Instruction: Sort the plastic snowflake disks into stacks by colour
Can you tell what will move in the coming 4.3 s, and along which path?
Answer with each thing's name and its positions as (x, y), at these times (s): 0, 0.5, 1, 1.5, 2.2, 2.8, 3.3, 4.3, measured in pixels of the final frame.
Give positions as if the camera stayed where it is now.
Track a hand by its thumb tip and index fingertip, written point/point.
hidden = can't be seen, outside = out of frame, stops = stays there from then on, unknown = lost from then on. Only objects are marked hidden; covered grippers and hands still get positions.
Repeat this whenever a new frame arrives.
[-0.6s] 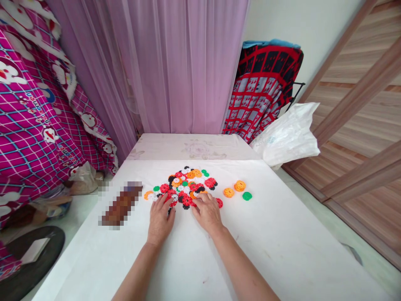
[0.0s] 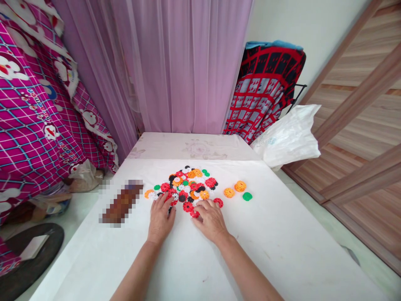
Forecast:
red snowflake disk: (195, 213) (197, 203) (200, 203) (200, 203) (218, 200) (218, 201) hidden hidden
red snowflake disk: (188, 207) (188, 207) (188, 207) (188, 207) (188, 207) (188, 207) (190, 202) (220, 200)
right hand: (194, 217)/(193, 214) (201, 202)/(197, 202) (201, 206)/(200, 201) (201, 205)/(199, 197) (218, 204)/(219, 197) (218, 205)/(218, 196) (192, 205)/(187, 199) (220, 205)/(220, 194)

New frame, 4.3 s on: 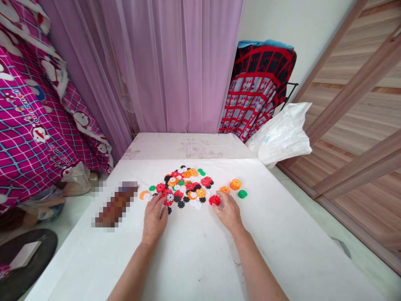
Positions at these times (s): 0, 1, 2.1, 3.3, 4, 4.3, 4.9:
red snowflake disk: (206, 181) (205, 182) (205, 184) (214, 200) hidden hidden hidden
red snowflake disk: hidden hidden hidden (208, 188) (208, 185) (216, 196) hidden
right hand: (216, 204)/(215, 193) (206, 184)/(203, 181) (204, 187)/(204, 182) (216, 204)/(213, 194) (207, 189)/(208, 183) (216, 200)/(214, 192) (212, 187)/(209, 185)

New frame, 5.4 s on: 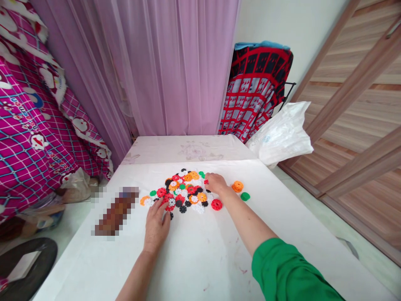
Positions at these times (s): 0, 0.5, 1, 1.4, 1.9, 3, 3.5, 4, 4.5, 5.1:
stack of red snowflake disks: (217, 204) (217, 204) (216, 206) (217, 207) (244, 209) (247, 210) stops
short stack of orange snowflake disks: (227, 193) (227, 193) (227, 193) (227, 193) (227, 193) (223, 192) (221, 186) stops
red snowflake disk: (207, 182) (219, 200) hidden hidden hidden hidden hidden hidden hidden hidden
right hand: (207, 185)/(205, 179) (218, 205)/(215, 201) (217, 211)/(210, 199) (217, 211)/(213, 205) (245, 212)/(241, 207) (225, 194)/(223, 190) (223, 189)/(224, 183) (217, 213)/(213, 212) (215, 209)/(211, 204) (194, 208)/(192, 199)

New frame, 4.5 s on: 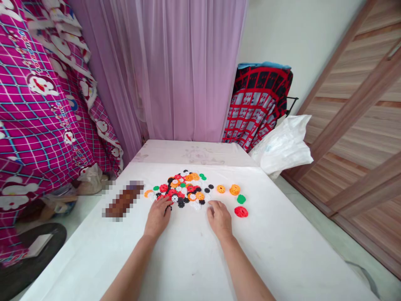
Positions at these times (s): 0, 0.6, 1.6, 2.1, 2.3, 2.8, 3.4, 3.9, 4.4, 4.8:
red snowflake disk: hidden hidden hidden (197, 189) (197, 189) (197, 190) (236, 200) (243, 209) hidden hidden
left hand: (168, 207)/(173, 202) (168, 210)/(172, 202) (162, 202)/(165, 196) stops
right hand: (211, 208)/(208, 204) (192, 206)/(191, 197) (194, 197)/(190, 194) (195, 199)/(192, 202) (202, 193)/(198, 190) (197, 193)/(196, 187) (235, 203)/(238, 195) (243, 213)/(245, 204) (254, 222)/(246, 223) (246, 219)/(248, 210)

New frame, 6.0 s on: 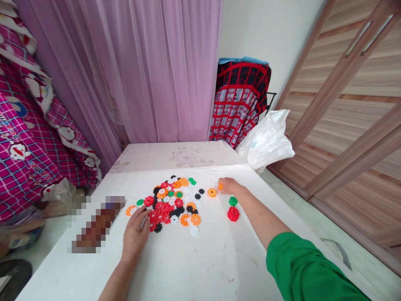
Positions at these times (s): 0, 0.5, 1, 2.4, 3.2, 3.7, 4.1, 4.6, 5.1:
stack of red snowflake disks: (233, 214) (233, 214) (233, 214) (233, 214) (234, 213) (238, 202) stops
stack of green snowflake disks: (233, 201) (233, 201) (233, 201) (227, 195) stops
right hand: (223, 192)/(220, 186) (218, 188)/(214, 179) (213, 195)/(208, 192) (230, 201)/(226, 198) (236, 223)/(233, 204) (236, 207)/(238, 194) (235, 205)/(237, 195) (233, 202)/(240, 202) (232, 200)/(235, 197)

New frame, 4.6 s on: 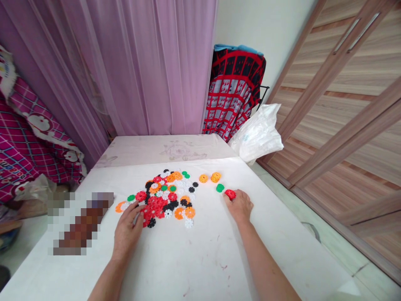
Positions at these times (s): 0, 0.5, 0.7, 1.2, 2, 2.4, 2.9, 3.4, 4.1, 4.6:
orange snowflake disk: (190, 212) (190, 212) (190, 212) (190, 212) (190, 212) (208, 179) (204, 175) hidden hidden hidden
orange snowflake disk: hidden hidden hidden (185, 199) (185, 199) (185, 199) (185, 199) (185, 199) (201, 179) (204, 176)
right hand: (226, 193)/(232, 193) (225, 191)/(228, 189) (225, 192)/(227, 191) (224, 193)/(226, 190) (191, 217)/(190, 213) (207, 184)/(206, 178) (205, 179)/(203, 173) (192, 197)/(188, 197) (202, 183)/(200, 174) (207, 179)/(204, 172)

